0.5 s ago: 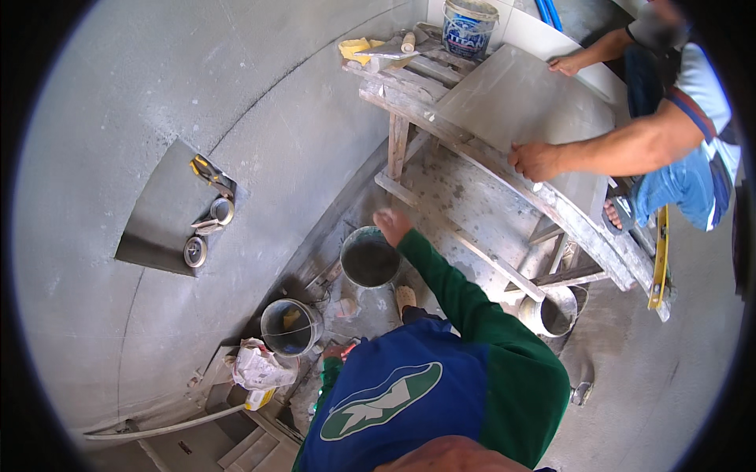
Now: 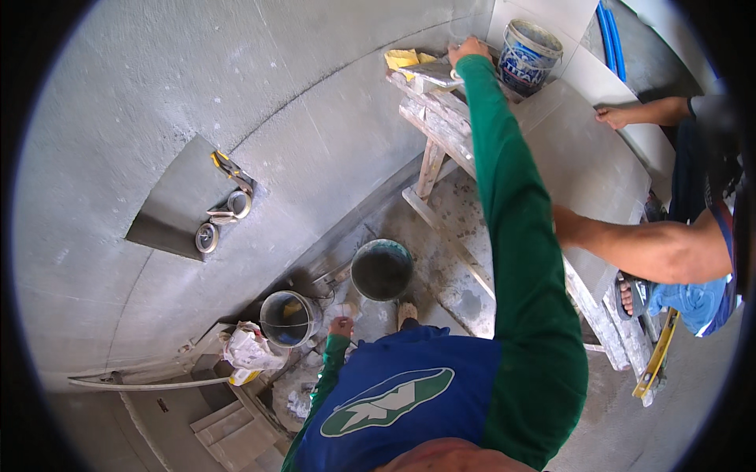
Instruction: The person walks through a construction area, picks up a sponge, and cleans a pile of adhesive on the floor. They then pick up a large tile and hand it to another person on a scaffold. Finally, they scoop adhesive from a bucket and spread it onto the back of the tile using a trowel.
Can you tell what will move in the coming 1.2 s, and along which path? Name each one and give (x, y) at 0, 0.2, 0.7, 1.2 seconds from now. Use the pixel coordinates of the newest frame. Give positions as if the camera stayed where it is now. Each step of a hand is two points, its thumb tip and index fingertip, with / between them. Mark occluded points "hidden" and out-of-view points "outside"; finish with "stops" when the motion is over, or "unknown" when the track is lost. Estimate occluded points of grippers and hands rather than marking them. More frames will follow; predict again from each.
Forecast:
wooden-handled bucket trowel: (458, 68) (459, 76) (492, 76) (506, 136)
left hand: (349, 320)/(349, 320) (364, 269)/(359, 266) (427, 110)/(413, 102) (404, 113)/(401, 106)
right hand: (447, 51)/(459, 49) (453, 67)/(467, 64) (484, 77)/(484, 82) (473, 183)/(482, 182)

